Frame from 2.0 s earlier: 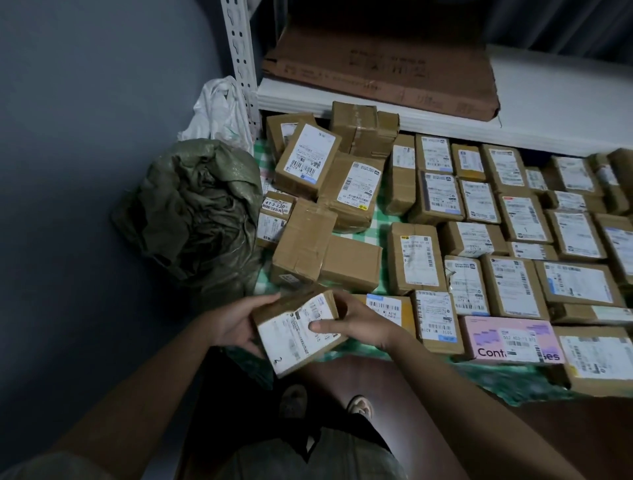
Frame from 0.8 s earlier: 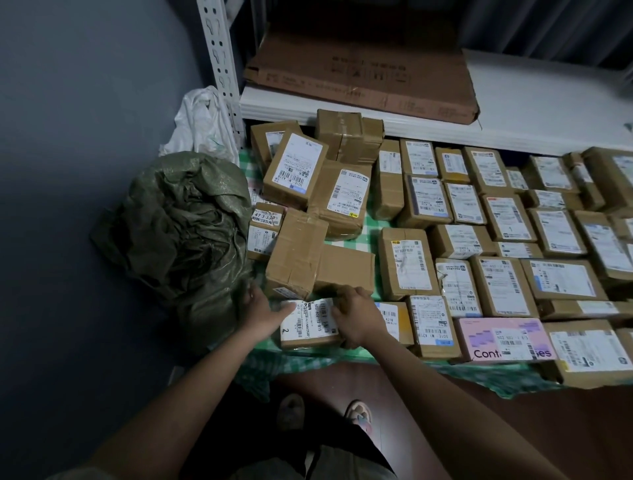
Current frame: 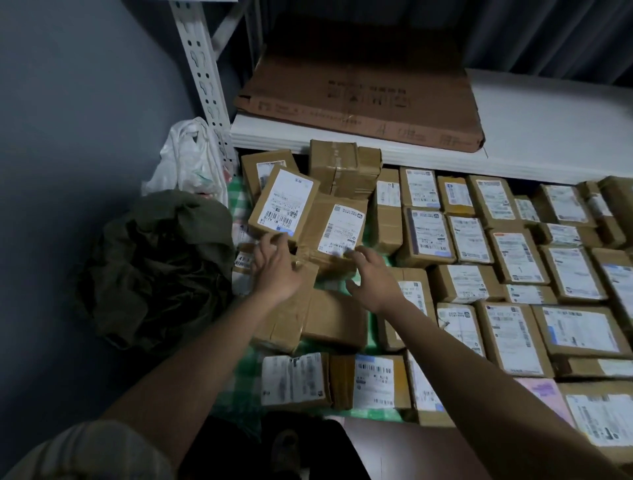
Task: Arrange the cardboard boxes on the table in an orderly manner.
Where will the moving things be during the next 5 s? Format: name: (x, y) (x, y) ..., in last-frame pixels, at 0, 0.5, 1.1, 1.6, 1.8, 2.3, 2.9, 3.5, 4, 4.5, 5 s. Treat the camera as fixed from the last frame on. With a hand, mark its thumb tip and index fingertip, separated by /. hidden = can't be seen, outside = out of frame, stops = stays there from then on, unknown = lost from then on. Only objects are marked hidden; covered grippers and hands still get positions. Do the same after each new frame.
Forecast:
wide cardboard box with yellow-cornered label: (333, 233) (332, 233) (342, 235) (343, 232) (343, 234) (344, 243) (351, 253) (353, 259) stops
cardboard box with blue-cornered label: (284, 205) (286, 196) (269, 191) (286, 193) (285, 190) (283, 177) (280, 178) (306, 193) (329, 200) (322, 182) (334, 151)
cardboard box with handwritten label: (267, 170) (267, 170) (267, 170) (267, 170) (267, 170) (267, 170) (267, 170) (267, 170) (267, 170) (272, 180) (264, 187)
left hand: (304, 262)/(285, 231) (323, 226)/(278, 179) (303, 213)/(245, 176) (313, 213)/(258, 172) (310, 210)/(255, 169) (307, 195)/(256, 157) (307, 194)/(254, 157) (319, 183)/(286, 169) (291, 201)/(279, 194) (288, 190)/(273, 175) (259, 204)/(275, 171)
right hand: (348, 283)/(347, 250) (343, 237)/(358, 241) (354, 234)/(362, 238) (331, 267)/(330, 217) (340, 269)/(328, 226) (324, 227)/(336, 196) (339, 221)/(342, 198) (311, 192)/(318, 195) (339, 180)/(349, 191) (331, 160)/(341, 169) (347, 129)/(334, 147)

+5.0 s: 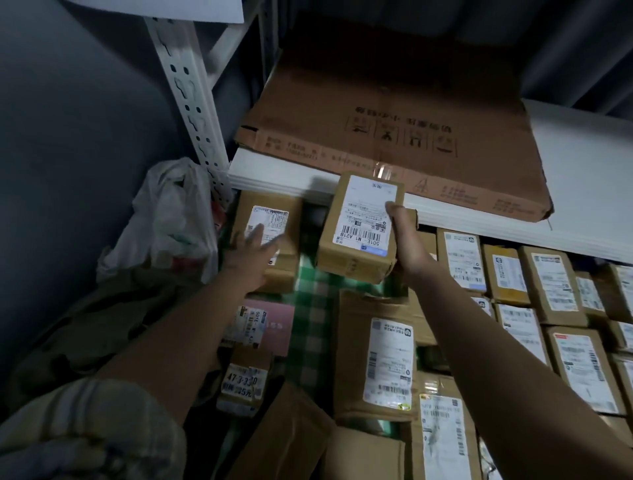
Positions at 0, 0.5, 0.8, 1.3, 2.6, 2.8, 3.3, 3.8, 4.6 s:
cardboard box with blue-cornered label: (362, 226) (359, 223) (359, 225) (386, 220) (441, 257) (439, 258) (440, 255) (448, 249) (457, 255)
cardboard box with handwritten label: (266, 238) (259, 232) (250, 233) stops
cardboard box with printed tape: (365, 242) (365, 242) (365, 242) (365, 242) (334, 242) (331, 245) (327, 257) (319, 252) (319, 252)
small crumpled cardboard box: (412, 255) (412, 255) (412, 255) (412, 255) (412, 255) (412, 255) (412, 255) (387, 242) (410, 239)
left hand: (257, 274)/(280, 231) (298, 265)/(285, 226) (287, 261)/(275, 220) (298, 247)/(288, 209) (313, 272)/(320, 212) (316, 290)/(317, 221) (347, 285)/(324, 226) (393, 225)/(357, 205) (401, 224)/(375, 206)
right hand: (385, 204)/(361, 218) (387, 206)/(362, 217) (386, 206)/(361, 217) (419, 203)/(389, 212) (481, 248)/(449, 244) (480, 249)/(447, 245) (481, 244)/(448, 241) (486, 240)/(454, 240) (499, 248)/(467, 243)

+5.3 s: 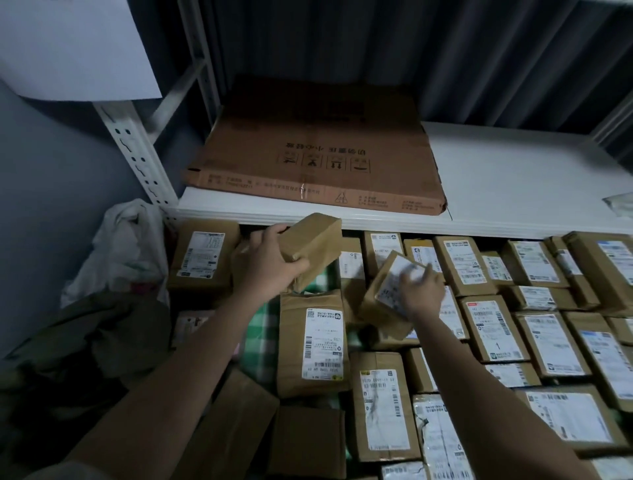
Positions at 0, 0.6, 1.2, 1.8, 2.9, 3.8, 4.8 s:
cardboard box with printed tape: (247, 262) (247, 262) (263, 264) (264, 255) (262, 255) (262, 255) (266, 259)
small crumpled cardboard box: (311, 247) (318, 258) (312, 250) (314, 253) (306, 262) (315, 264) (318, 269)
left hand: (308, 260)/(285, 225) (320, 301)/(307, 245) (251, 246)/(256, 271) (247, 246)/(250, 258) (271, 270)/(255, 260) (279, 278)/(266, 255) (294, 318)/(285, 301)
right hand: (404, 269)/(424, 265) (315, 251)/(328, 250) (323, 234)/(308, 242) (324, 239)/(312, 248) (310, 244)/(315, 256) (300, 282)/(301, 255) (359, 290)/(403, 260)

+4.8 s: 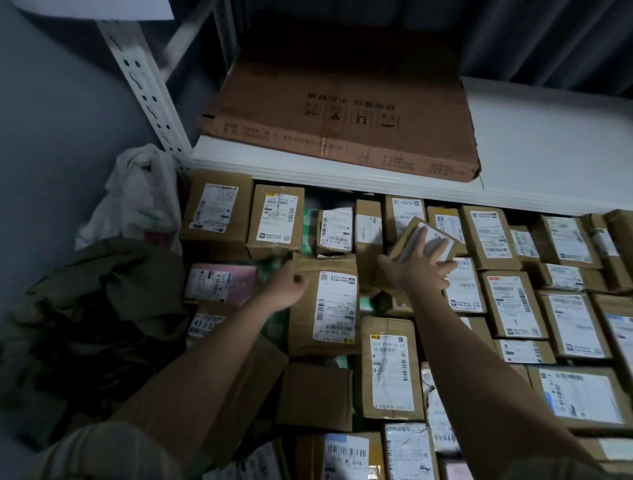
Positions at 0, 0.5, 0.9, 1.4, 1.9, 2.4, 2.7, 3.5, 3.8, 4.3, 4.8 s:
cardboard box with blue-cornered label: (417, 255) (395, 206) (389, 221) (389, 220) (389, 219) (339, 206) (331, 214) stops
small crumpled cardboard box: (335, 230) (335, 230) (336, 229) (335, 230) (340, 210) (274, 179) (277, 192) (267, 216) (265, 232) (265, 252) (278, 266)
left hand: (307, 278)/(299, 261) (318, 245)/(311, 229) (339, 237)/(330, 205) (352, 242)/(324, 205) (356, 223)/(325, 180) (298, 189)/(248, 156) (297, 202)/(258, 173) (289, 229)/(248, 195) (287, 242)/(240, 207) (287, 261)/(244, 219) (234, 280)/(217, 240)
right hand: (377, 254)/(427, 226) (362, 218)/(399, 178) (359, 233)/(385, 200) (356, 233)/(387, 197) (360, 236)/(400, 198) (315, 216)/(342, 189) (305, 228)/(326, 206) (296, 309)/(312, 253) (291, 303)/(314, 249) (289, 250)/(302, 228) (285, 261)/(308, 241)

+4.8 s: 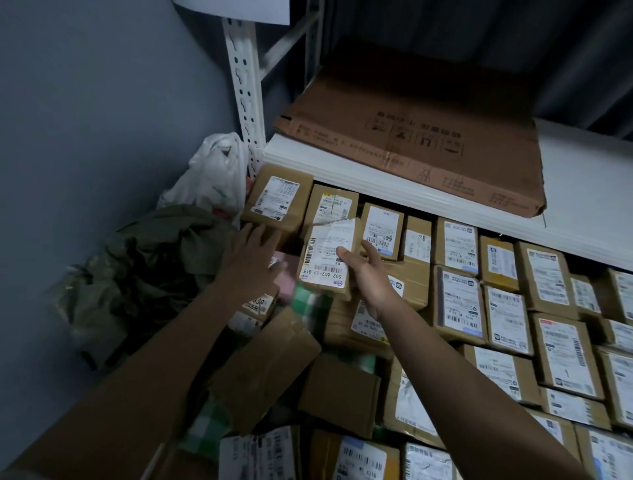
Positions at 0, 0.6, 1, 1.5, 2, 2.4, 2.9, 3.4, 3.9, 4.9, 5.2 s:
small crumpled cardboard box: (329, 256) (316, 264) (327, 266) (338, 249) (365, 254) (371, 261) (375, 264) (373, 262) (372, 262) (315, 255) (308, 258)
small pink box: (281, 274) (281, 274) (281, 274) (276, 270) (291, 278) (304, 284) (303, 287) (289, 267) (292, 273) (267, 264) (264, 264)
green woven sack: (143, 282) (172, 289) (168, 281) (159, 275) stops
left hand: (287, 260)/(279, 222) (187, 297)/(204, 272) (210, 277)/(219, 253) (267, 264)/(270, 246) (272, 269)/(272, 260) (298, 295)/(309, 249) (285, 274)/(327, 266) (277, 255)/(316, 257) (257, 266)/(308, 269) (241, 264)/(280, 252) (275, 248)/(277, 252)
right hand: (338, 251)/(360, 240) (322, 258)/(345, 252) (334, 260)/(348, 257) (345, 242)/(370, 239) (378, 247)/(391, 248) (385, 254)/(392, 256) (391, 258)/(395, 260) (390, 257)/(394, 256) (390, 256)/(395, 254) (332, 245)/(338, 243) (326, 247)/(331, 244)

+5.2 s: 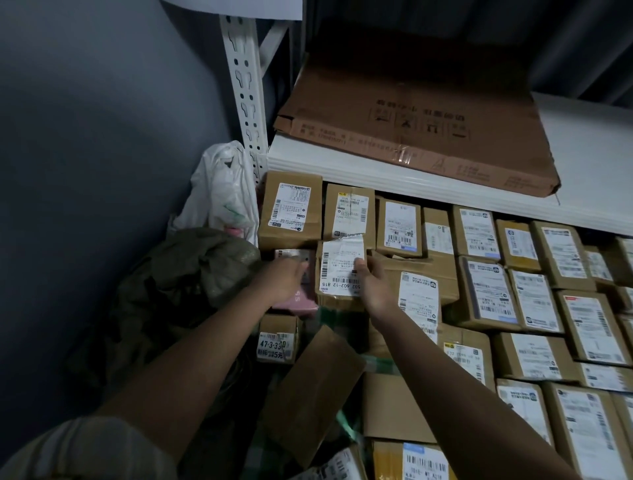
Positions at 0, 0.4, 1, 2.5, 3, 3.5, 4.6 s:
small crumpled cardboard box: (340, 270) (345, 271) (340, 284) (341, 292) (341, 292) hidden hidden
small box marked 47-3-330: (278, 339) (278, 339) (278, 339) (288, 341) (287, 335) hidden (288, 383)
long taped cardboard box: (313, 394) (313, 394) (313, 394) (309, 401) (315, 390) (336, 329) (355, 306)
left hand: (304, 264)/(304, 267) (336, 277)/(331, 260) (318, 279)/(315, 269) (290, 334)/(307, 308) (283, 350)/(297, 300) (286, 259)/(303, 266) (298, 296)/(317, 297)
right hand: (360, 257)/(361, 252) (358, 268)/(366, 263) (346, 277)/(356, 245) (363, 409)/(312, 347) (356, 375)/(319, 335) (383, 344)/(355, 264) (377, 324)/(377, 297)

